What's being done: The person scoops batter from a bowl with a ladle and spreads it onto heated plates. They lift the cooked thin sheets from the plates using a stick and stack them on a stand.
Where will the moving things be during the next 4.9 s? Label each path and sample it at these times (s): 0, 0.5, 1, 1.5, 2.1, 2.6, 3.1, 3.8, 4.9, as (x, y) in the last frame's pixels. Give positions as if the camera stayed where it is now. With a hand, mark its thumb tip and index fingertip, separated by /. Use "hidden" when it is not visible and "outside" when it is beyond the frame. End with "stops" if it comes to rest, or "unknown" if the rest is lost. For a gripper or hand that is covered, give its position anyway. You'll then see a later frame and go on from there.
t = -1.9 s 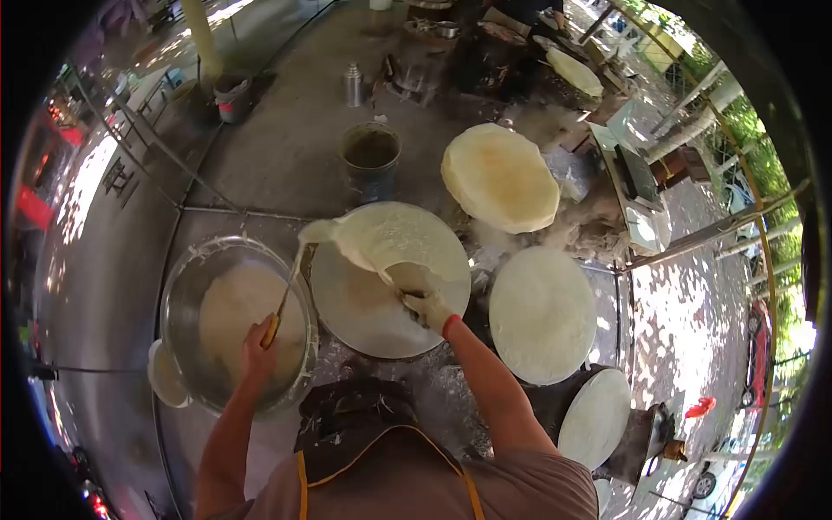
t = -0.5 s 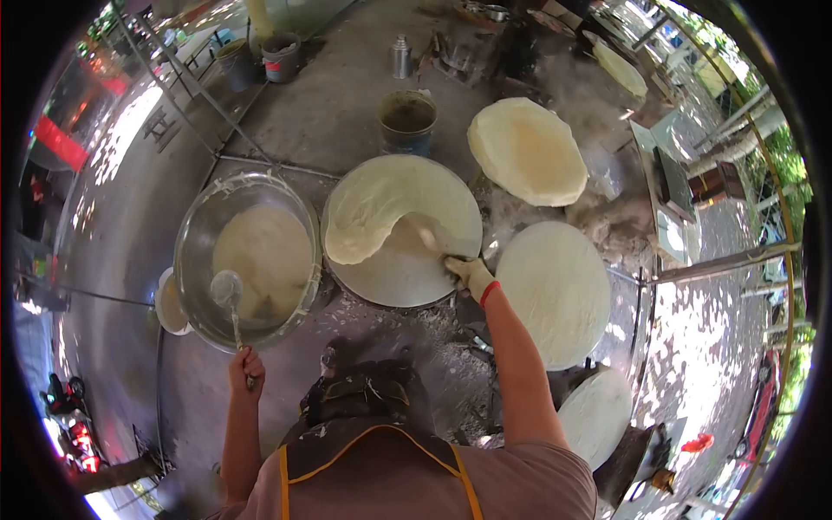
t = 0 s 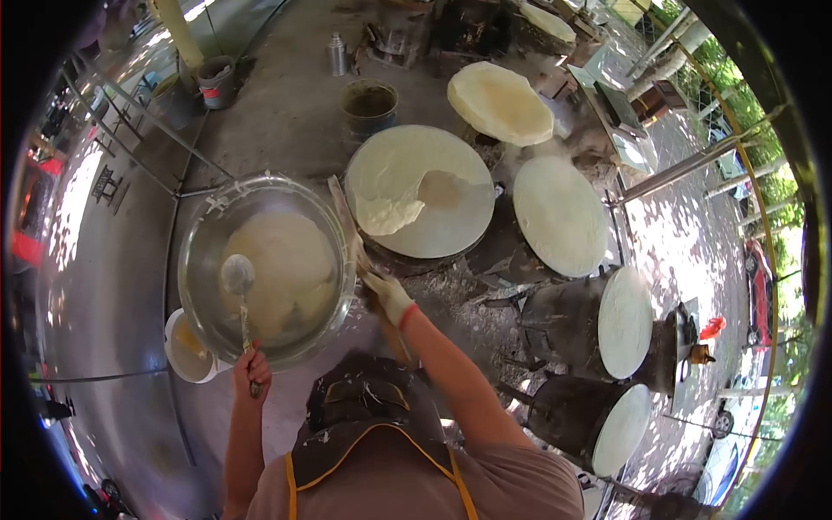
long-handled metal ladle: (243, 312) (221, 331) (254, 338) (349, 332) (365, 324) (349, 307) (404, 281) (422, 242) (511, 369)
long wooden spreading stick: (364, 260) (383, 273) (386, 283) (452, 278) (469, 293) (474, 232) (478, 247) (484, 244) (557, 470)
left hand: (250, 350)/(256, 341) (228, 375)/(233, 365) (258, 383)/(267, 374) (354, 382)/(363, 369) (378, 372)/(380, 359) (355, 357)/(356, 347) (400, 336)/(405, 328) (430, 285)/(426, 289) (477, 391)/(478, 390)
right hand: (364, 275)/(358, 273) (372, 282)/(375, 281) (386, 306)/(391, 300) (456, 302)/(455, 300) (488, 313)/(485, 309) (481, 249)/(482, 237) (475, 243)/(474, 236) (496, 256)/(488, 257) (543, 470)/(541, 468)

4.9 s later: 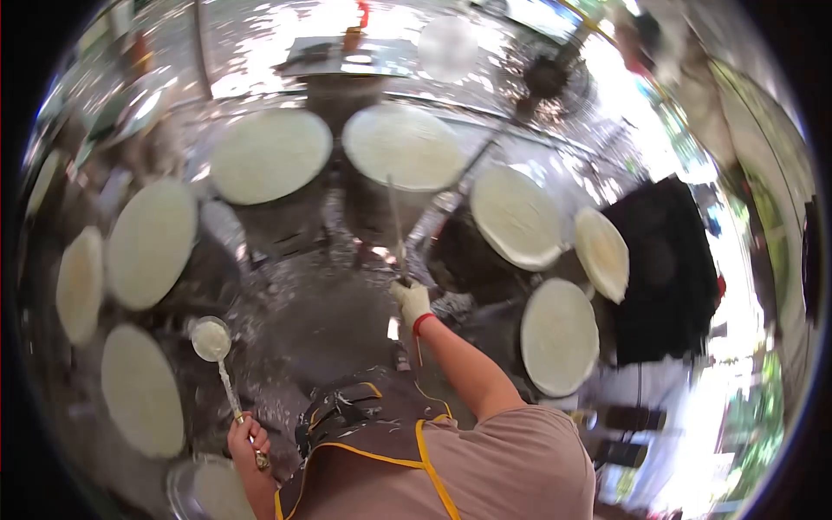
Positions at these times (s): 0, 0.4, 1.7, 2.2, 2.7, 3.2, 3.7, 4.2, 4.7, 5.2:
long-handled metal ladle: (225, 377) (383, 277) (428, 245) (445, 240) (447, 235) (480, 256) (496, 271) (474, 260) (496, 258) (495, 264)
long wooden spreading stick: (402, 260) (558, 256) (520, 286) (548, 250) (592, 232) (590, 359) (560, 386) (663, 291) (637, 240) (590, 247)
thin round cooked sheet: (516, 217) (516, 217) (516, 217) (496, 224) (526, 214) (544, 320) (529, 335) (576, 288) (594, 250) (594, 250)
thin round cooked sheet: (559, 337) (559, 337) (559, 337) (559, 337) (559, 337) (559, 337) (578, 314) (598, 288) hidden hidden
left hand: (245, 416)/(246, 413) (383, 321)/(385, 315) (424, 275)/(424, 273) (443, 268)/(442, 266) (445, 261)/(445, 260) (466, 271)/(467, 272) (479, 288)/(481, 288) (464, 283)/(465, 283) (493, 281)/(494, 280) (498, 297)/(497, 291)
right hand: (394, 283)/(396, 279) (553, 252)/(549, 266) (506, 280)/(509, 277) (544, 244)/(544, 254) (579, 227)/(580, 229) (584, 348)/(581, 349) (561, 375)/(556, 384) (649, 296)/(648, 295) (645, 250)/(645, 249) (595, 264)/(596, 261)

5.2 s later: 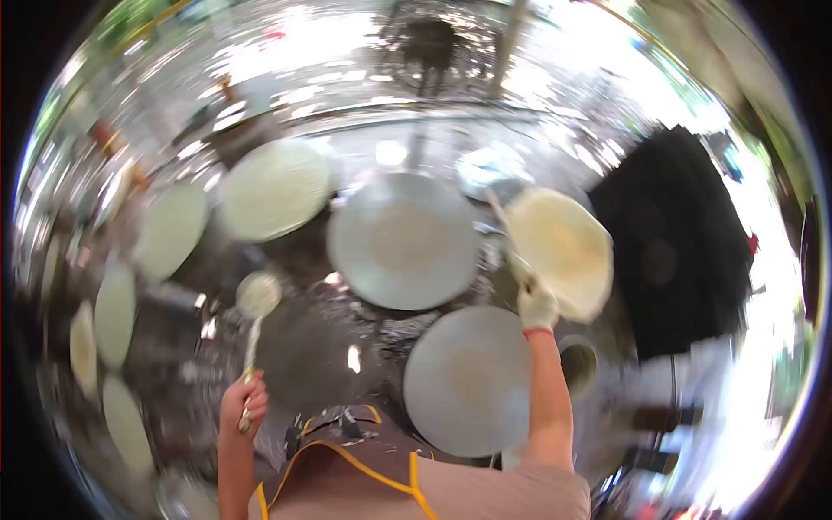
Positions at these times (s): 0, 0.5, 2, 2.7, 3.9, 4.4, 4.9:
long-handled metal ladle: (252, 341) (168, 490) hidden hidden (447, 514) (501, 417) (499, 361)
long wooden spreading stick: (517, 257) (211, 411) outside outside (452, 502) (497, 462) (487, 449)
left hand: (251, 381)/(258, 373) (190, 507)/(192, 504) unknown
right hand: (527, 283)/(531, 277) (220, 418)/(218, 414) outside outside outside/(461, 510) (476, 473)/(490, 469) (472, 453)/(481, 449)

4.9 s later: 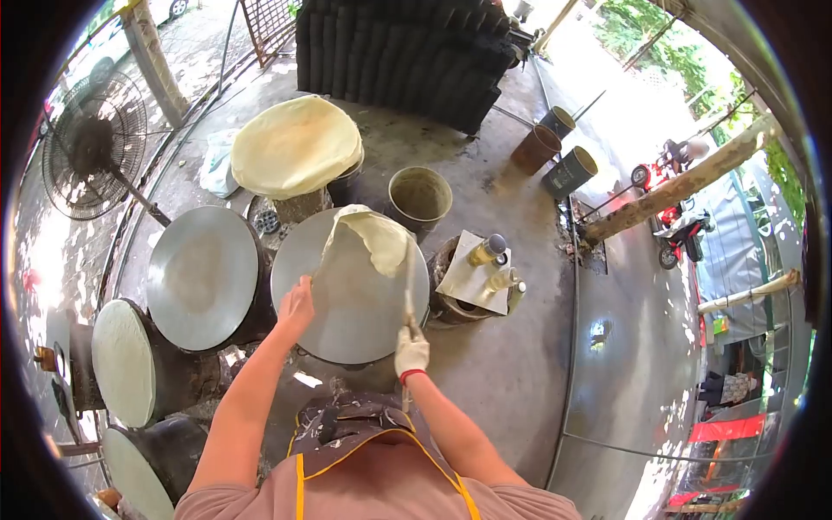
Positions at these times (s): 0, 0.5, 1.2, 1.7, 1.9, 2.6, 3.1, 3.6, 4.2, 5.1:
long-handled metal ladle: (322, 257) (294, 260) (270, 311) (247, 315) (255, 327) (319, 374) (335, 391) (298, 398) (223, 473) (342, 461)
long wooden spreading stick: (410, 312) (377, 294) (353, 291) (397, 286) (351, 294) (357, 297) (402, 313) (385, 411) (349, 387) (425, 362)
left hand: (305, 296)/(306, 283) (269, 311)/(272, 286) (244, 370)/(246, 340) (269, 381)/(265, 373) (287, 380)/(284, 375) (342, 435)/(331, 426) (356, 448)/(344, 437) (314, 457)/(303, 444) (262, 515)/(259, 506) (374, 498)/(373, 488)
right hand: (404, 328)/(408, 317) (381, 306)/(381, 298) (372, 310)/(369, 304) (386, 290)/(382, 286) (372, 300)/(364, 298) (383, 294)/(378, 296) (409, 316)/(399, 313) (377, 403)/(371, 398) (340, 386)/(340, 384) (436, 378)/(435, 374)

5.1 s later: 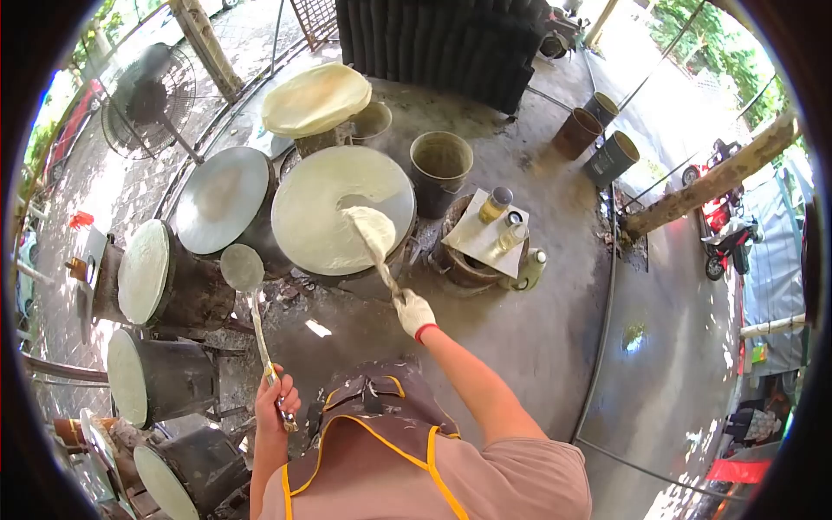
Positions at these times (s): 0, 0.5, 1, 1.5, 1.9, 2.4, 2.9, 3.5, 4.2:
long-handled metal ladle: (256, 322) (288, 305) (275, 305) (297, 302) (302, 291) (311, 254) (266, 254) (211, 177) (188, 177)
long wooden spreading stick: (389, 278) (411, 239) (391, 261) (406, 218) (387, 220) (373, 266) (397, 250) (259, 199) (217, 187)
left hand: (275, 377)/(278, 366) (297, 363)/(300, 353) (279, 354)/(282, 347) (295, 344)/(302, 341) (308, 330)/(310, 327) (321, 276)/(321, 277) (268, 293)/(272, 288) (209, 204)/(211, 201) (178, 203)/(179, 196)
right hand: (397, 297)/(400, 296) (418, 253)/(422, 249) (390, 261)/(391, 254) (405, 219)/(404, 216) (393, 229)/(390, 223) (379, 277)/(374, 273) (397, 253)/(396, 247) (255, 212)/(263, 205) (211, 192)/(219, 191)

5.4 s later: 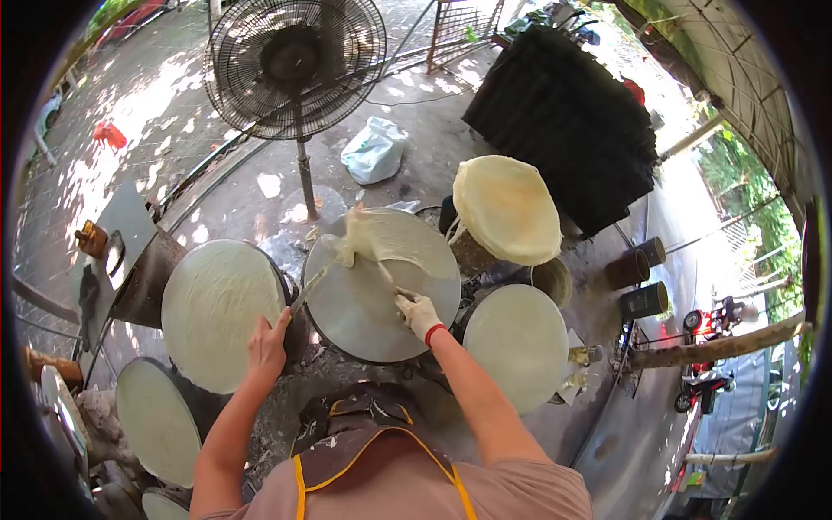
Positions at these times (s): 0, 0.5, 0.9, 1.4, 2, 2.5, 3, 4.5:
long-handled metal ladle: (309, 286) (288, 303) (255, 365) (273, 408) (259, 420) (202, 446) (221, 450) (323, 434)
long wooden spreading stick: (394, 286) (415, 294) (409, 307) (432, 273) (426, 354) (343, 386) (356, 389) (442, 326)
left hand: (272, 337)/(286, 311) (294, 375)/(284, 354) (303, 416)/(295, 405) (322, 446)/(312, 436) (296, 466)/(291, 452) (228, 489)/(228, 477) (244, 497)/(243, 482) (338, 483)/(336, 474)
right hand: (402, 300)/(400, 292) (425, 294)/(419, 294) (438, 305)/(439, 314) (434, 282)/(430, 286) (435, 358)/(428, 358) (333, 395)/(340, 390) (350, 393)/(350, 393) (444, 325)/(450, 314)

